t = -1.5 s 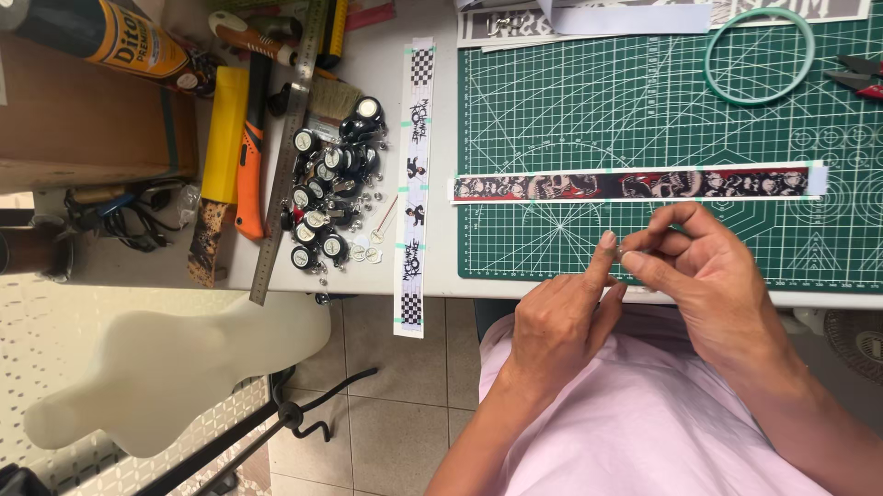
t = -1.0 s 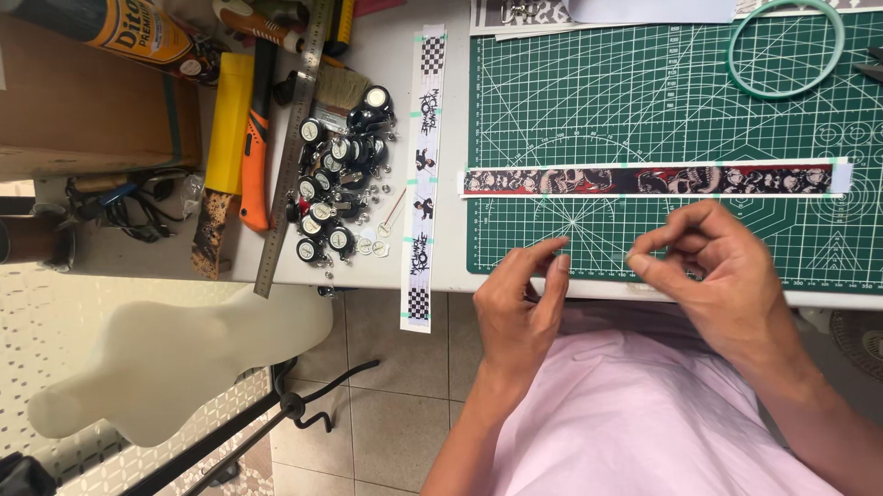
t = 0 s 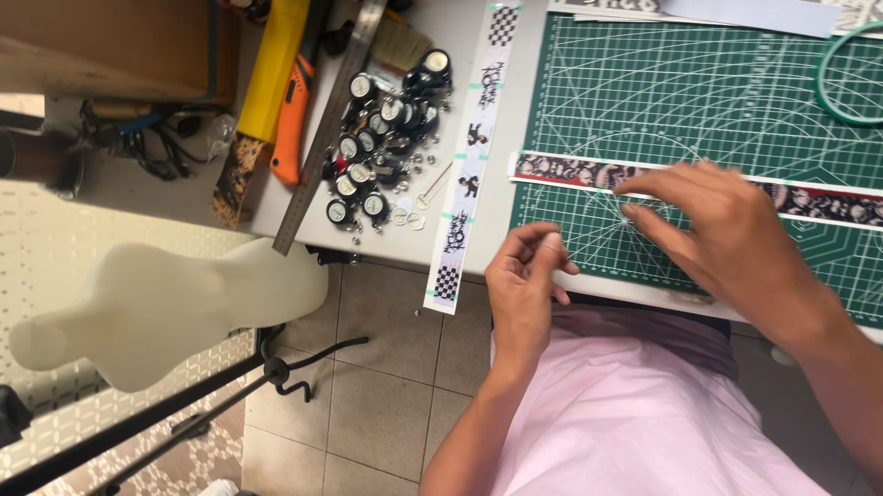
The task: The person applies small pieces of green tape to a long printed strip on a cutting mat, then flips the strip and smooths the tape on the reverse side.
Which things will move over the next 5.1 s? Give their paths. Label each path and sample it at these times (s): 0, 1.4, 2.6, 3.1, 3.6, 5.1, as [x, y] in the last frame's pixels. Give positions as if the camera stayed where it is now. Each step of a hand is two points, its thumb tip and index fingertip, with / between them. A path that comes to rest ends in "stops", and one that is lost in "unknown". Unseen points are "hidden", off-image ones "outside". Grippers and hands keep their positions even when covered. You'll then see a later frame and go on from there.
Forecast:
long skull-print strip with white paper backing: [731, 190] [698, 192] [694, 189] [682, 181] [691, 181] [707, 188]
left hand: [557, 236]/[560, 224] [505, 231]/[518, 194] [501, 227]/[521, 191] [518, 238]/[524, 206] [488, 197]/[484, 172] [516, 163]/[502, 156]
right hand: [630, 220]/[629, 196] [519, 168]/[522, 150] [510, 170]/[520, 149] [514, 171]/[515, 161] [514, 173]/[525, 159] unknown

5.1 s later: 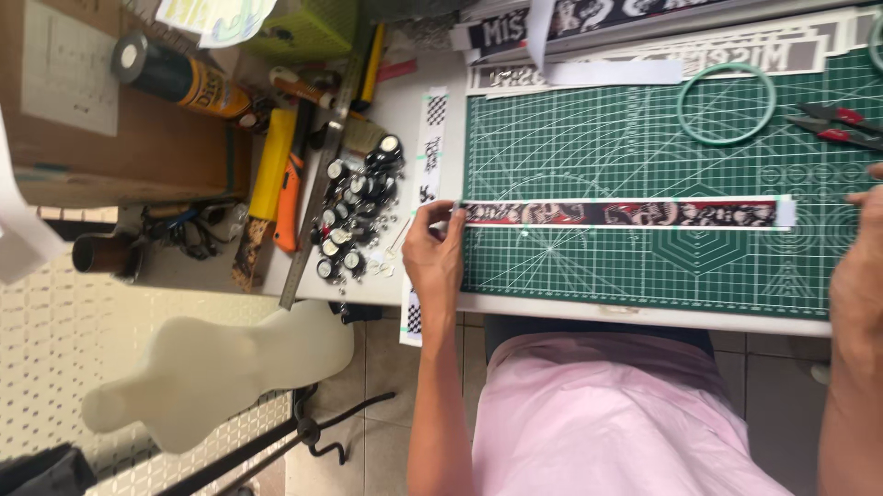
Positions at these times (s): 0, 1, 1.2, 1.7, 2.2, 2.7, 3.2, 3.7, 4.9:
long skull-print strip with white paper backing: [621, 214] [750, 181] outside [684, 105] [649, 142] [653, 233] [659, 233] [653, 237] [650, 235]
left hand: [460, 214]/[450, 210] [788, 150]/[840, 17] outside outside [484, 124]/[483, 74] [478, 210]/[516, 193] [624, 287]/[654, 257] [819, 328]/[796, 256] [824, 341]/[810, 261]

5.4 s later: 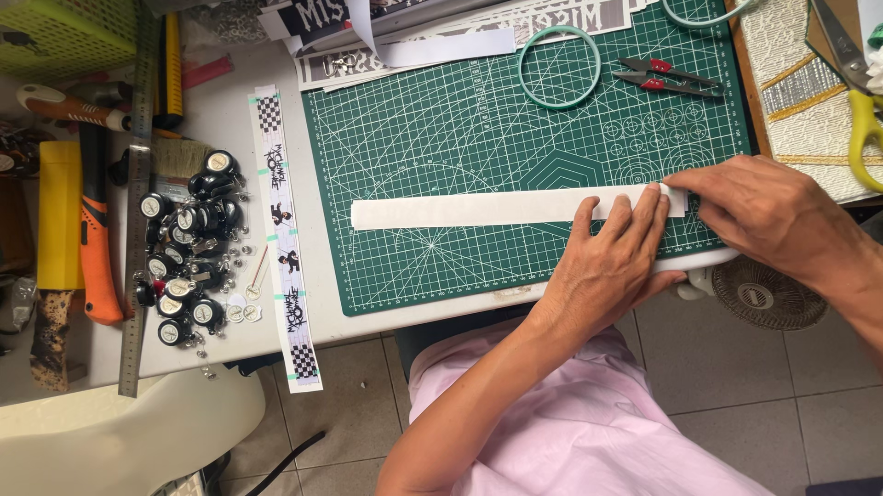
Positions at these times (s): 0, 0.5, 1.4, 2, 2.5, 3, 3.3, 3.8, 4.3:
left hand: [686, 275]/[659, 197] [687, 289]/[657, 202] [690, 297]/[662, 200] [686, 297]/[661, 199] [690, 299]/[662, 210] [687, 299]/[664, 209] [688, 301]/[663, 211] [691, 309]/[658, 208] [687, 306]/[672, 210]
right hand: [699, 206]/[677, 178] [717, 231]/[692, 204] [694, 245]/[703, 202] [702, 241]/[698, 209] [692, 251]/[695, 218] [688, 226]/[694, 185] [687, 222]/[689, 171] [680, 211]/[688, 156] [685, 206]/[695, 168]

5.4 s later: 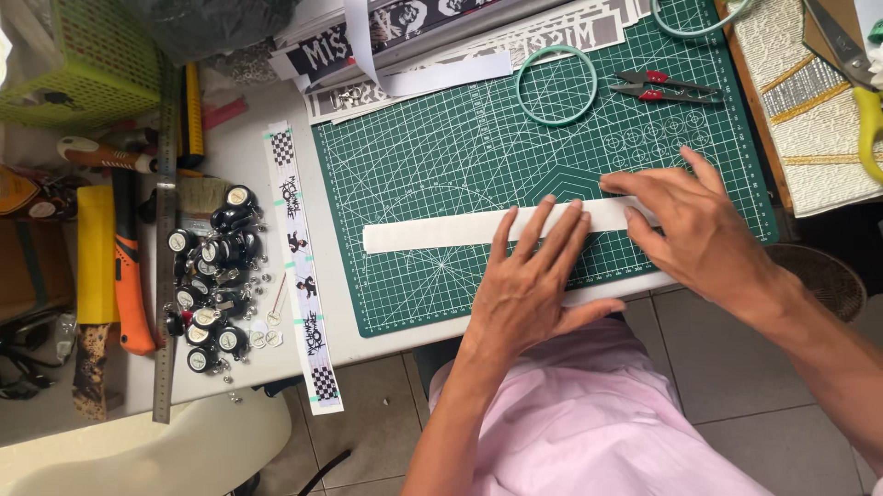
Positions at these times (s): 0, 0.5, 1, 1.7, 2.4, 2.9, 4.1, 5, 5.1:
right hand: [625, 220]/[609, 184] [617, 217]/[596, 187] [605, 214]/[594, 184] [609, 207]/[592, 178] [604, 224]/[581, 204] [642, 226]/[614, 201] [630, 272]/[606, 249] [599, 240]/[593, 193] [599, 239]/[592, 190]

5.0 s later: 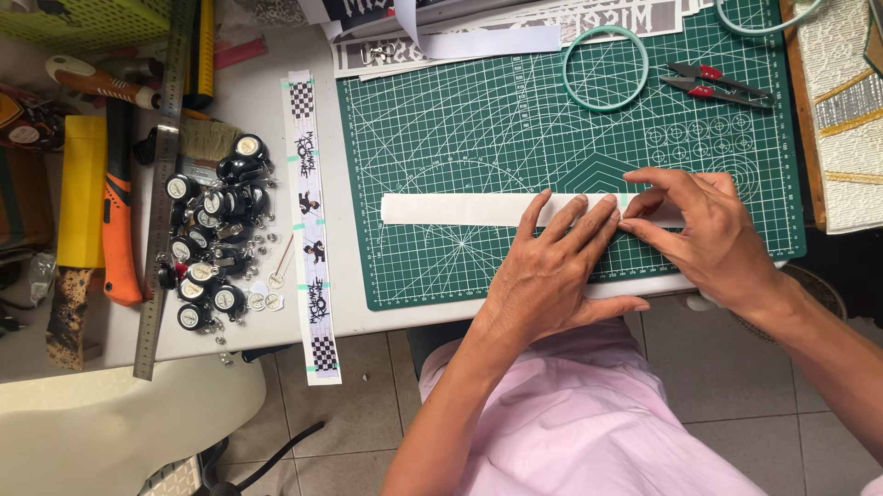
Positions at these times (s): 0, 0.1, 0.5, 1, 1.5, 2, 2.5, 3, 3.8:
left hand: [646, 315]/[611, 211] [646, 316]/[611, 211] [648, 319]/[609, 214] [646, 314]/[618, 216] [627, 301]/[599, 227] [575, 289]/[527, 211] stops
right hand: [627, 233]/[629, 182] [627, 232]/[629, 180] [624, 224]/[625, 155] [641, 193]/[631, 154] [644, 238]/[620, 195] [579, 215]/[558, 177] [564, 215]/[539, 180] [556, 206]/[531, 178] [559, 200]/[528, 175]

